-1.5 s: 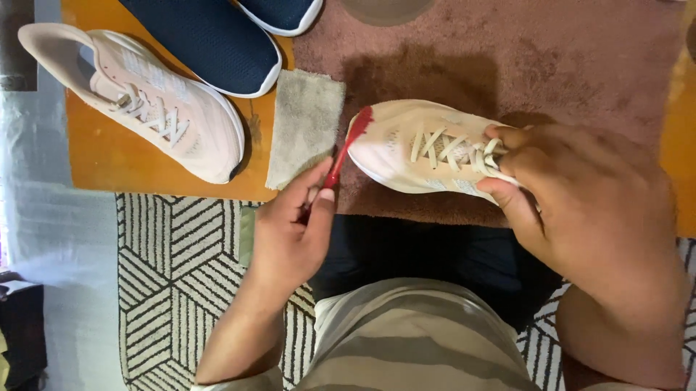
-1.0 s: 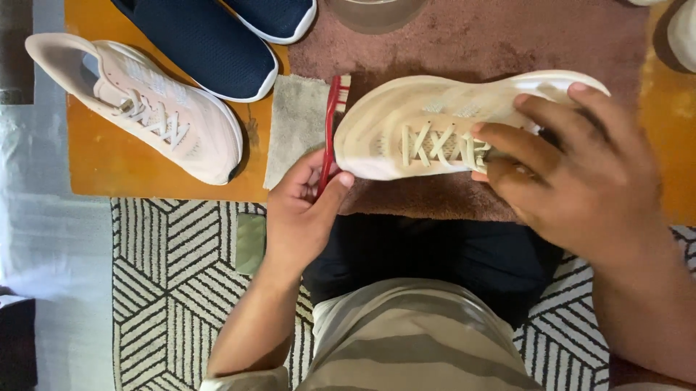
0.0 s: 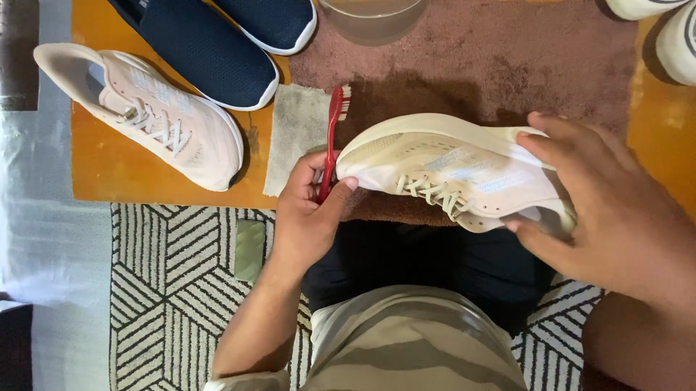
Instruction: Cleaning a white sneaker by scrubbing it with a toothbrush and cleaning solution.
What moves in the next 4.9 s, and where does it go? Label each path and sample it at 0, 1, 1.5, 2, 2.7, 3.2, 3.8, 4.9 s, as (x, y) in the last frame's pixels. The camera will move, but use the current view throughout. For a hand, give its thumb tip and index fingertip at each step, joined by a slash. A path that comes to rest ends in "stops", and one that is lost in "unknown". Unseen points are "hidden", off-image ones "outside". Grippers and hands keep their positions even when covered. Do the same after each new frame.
white and beige lace-up sneaker: (459, 168) (455, 165) (449, 141) (463, 123) (464, 123) (462, 124) (458, 129) (455, 136)
red toothbrush: (332, 147) (338, 149) (342, 142) (376, 124) (374, 130) (367, 134) (373, 135) (351, 125)
left hand: (352, 180)/(342, 155) (333, 184)/(324, 145) (339, 179)/(332, 141) (367, 171)/(368, 130) (360, 177)/(362, 133) (354, 175)/(355, 136) (362, 171)/(365, 134) (344, 168)/(344, 129)
right hand: (514, 227)/(524, 137) (453, 226)/(511, 172) (469, 165)/(478, 112) (500, 134)/(498, 80) (499, 132)/(499, 77) (498, 134)/(498, 79) (490, 143)/(492, 89) (482, 154)/(484, 98)

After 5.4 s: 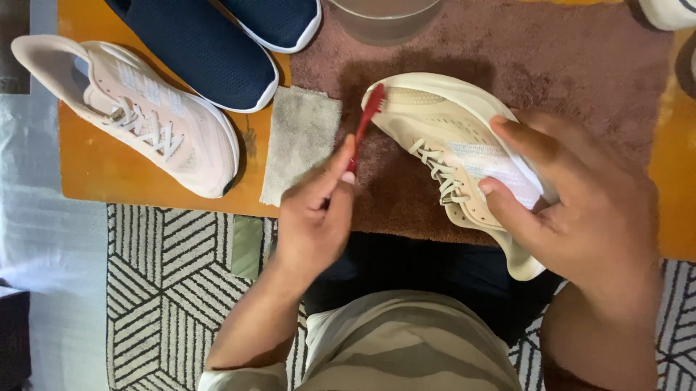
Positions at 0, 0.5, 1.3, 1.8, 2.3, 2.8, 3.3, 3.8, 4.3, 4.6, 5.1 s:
red toothbrush: (358, 137) (356, 136) (365, 131) (390, 160) (362, 139) (375, 147) (380, 149) (387, 147) (396, 154) (410, 163) (405, 156)
left hand: (349, 185)/(350, 146) (347, 182)/(346, 142) (352, 177)/(353, 141) (373, 197)/(380, 162) (352, 180)/(353, 145) (361, 190)/(362, 155) (367, 188)/(368, 155) (367, 191)/(369, 155) (371, 192)/(379, 162) (378, 200)/(394, 166) (379, 195)/(387, 164)
right hand: (493, 179)/(502, 120) (492, 176)/(503, 124) (489, 179)/(500, 124) (491, 181)/(502, 124) (490, 180)/(499, 125) (484, 184)/(495, 128) stops

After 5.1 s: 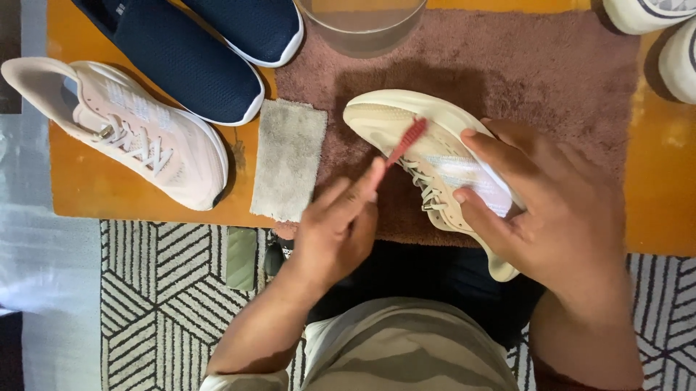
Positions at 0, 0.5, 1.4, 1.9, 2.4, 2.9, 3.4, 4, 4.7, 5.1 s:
white and beige lace-up sneaker: (442, 168) (448, 162) (449, 159) (450, 158) (450, 156) (450, 157) (445, 161) (451, 163) (449, 165) (443, 167)
red toothbrush: (388, 163) (394, 170) (389, 173) (364, 164) (359, 155) (368, 165) (366, 153) (414, 191) (422, 192) (413, 182)
left hand: (366, 202)/(369, 172) (368, 205)/(377, 177) (363, 206)/(376, 175) (348, 200)/(351, 169) (345, 194)/(349, 161) (348, 203)/(357, 170) (351, 192)/(352, 158) (382, 216)/(408, 189) (387, 227)/(411, 191) (379, 222)/(398, 184)
right hand: (461, 189)/(472, 136) (475, 179)/(482, 118) (474, 177)/(482, 117) (480, 179)/(485, 113) (477, 175)/(484, 114) (475, 176)/(482, 112) (475, 181)/(481, 120) (464, 192)/(480, 125) (463, 196)/(480, 128) (456, 198)/(490, 125)

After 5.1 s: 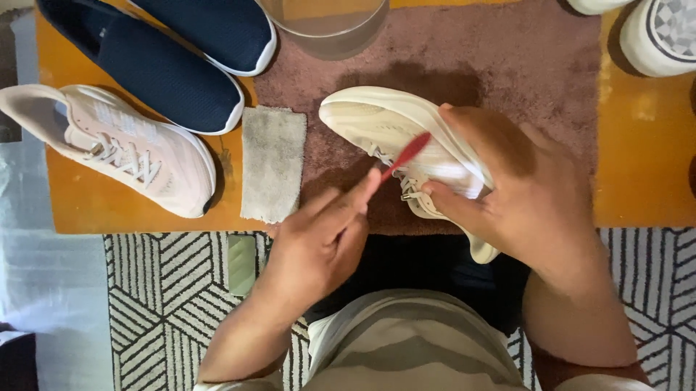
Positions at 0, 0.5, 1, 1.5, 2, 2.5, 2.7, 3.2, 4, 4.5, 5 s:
red toothbrush: (386, 174) (401, 185) (374, 161) (392, 172) (369, 168) (380, 175) (376, 171) (403, 190) (395, 176) (411, 191) (387, 174)
left hand: (359, 215)/(370, 177) (369, 222)/(387, 183) (356, 197)/(357, 168) (369, 204)/(380, 173) (353, 204)/(352, 174) (357, 210)/(365, 179) (352, 204)/(360, 175) (375, 218)/(392, 185) (366, 215)/(380, 174) (376, 229)/(400, 187) (362, 214)/(368, 179)
right hand: (429, 186)/(452, 114) (430, 189)/(451, 110) (431, 186)/(454, 106) (437, 183)/(454, 97) (442, 176)/(458, 93) (443, 174)/(459, 92) (442, 176)/(459, 91) (430, 196)/(453, 98) (424, 195)/(449, 108) stops

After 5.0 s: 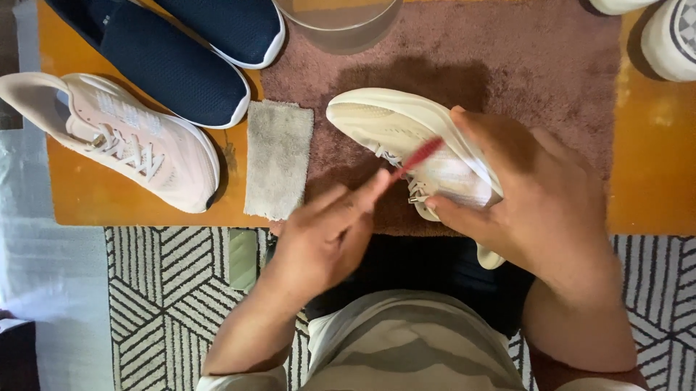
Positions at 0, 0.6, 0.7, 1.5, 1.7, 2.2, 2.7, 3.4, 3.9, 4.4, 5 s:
white and beige lace-up sneaker: (422, 159) (424, 158) (424, 157) (423, 158) (423, 157) (423, 157) (425, 158) (424, 156) (432, 159) (460, 163) (474, 181)
red toothbrush: (395, 176) (401, 186) (387, 172) (390, 177) (396, 187) (393, 182) (404, 202) (394, 200) (367, 206) (348, 216) (323, 141)
left hand: (368, 216)/(376, 181) (373, 218)/(382, 187) (362, 207)/(367, 177) (365, 211)/(373, 183) (368, 218)/(378, 189) (371, 217)/(377, 184) (375, 227)/(390, 198) (366, 228)/(380, 200) (360, 228)/(349, 183) (379, 251)/(361, 235) (388, 209)/(326, 140)
right hand: (429, 201)/(456, 112) (432, 203)/(461, 110) (431, 203)/(460, 112) (431, 202)/(460, 110) (432, 203)/(461, 110) (432, 202)/(463, 111) (434, 205)/(462, 109) (434, 202)/(462, 105) (449, 180)/(476, 105) (494, 198)/(527, 132) (479, 216)/(459, 174)

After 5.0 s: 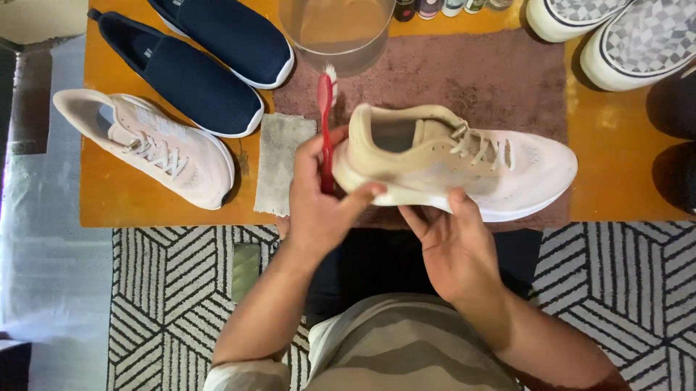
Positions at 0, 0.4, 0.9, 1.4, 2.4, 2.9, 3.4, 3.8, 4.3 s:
white and beige lace-up sneaker: (451, 165) (440, 161) (431, 155) (431, 150) (427, 146) (420, 145) stops
red toothbrush: (326, 133) (331, 124) (331, 123) (389, 179) (354, 156) (349, 151) (347, 156) (353, 157) (319, 132)
left hand: (380, 188)/(329, 134) (373, 163)/(343, 136) (372, 163)/(342, 134) (366, 202)/(372, 176) (343, 180)/(342, 159) (342, 174)/(342, 150) (339, 182)/(335, 157) (342, 180)/(341, 157) (312, 158)/(306, 137)
right hand: (458, 195)/(441, 166) (409, 274)/(400, 258) (422, 209)/(423, 118) (424, 191)/(423, 116) (425, 181)/(416, 111) (398, 173)/(398, 104) (400, 167)/(398, 95) stops

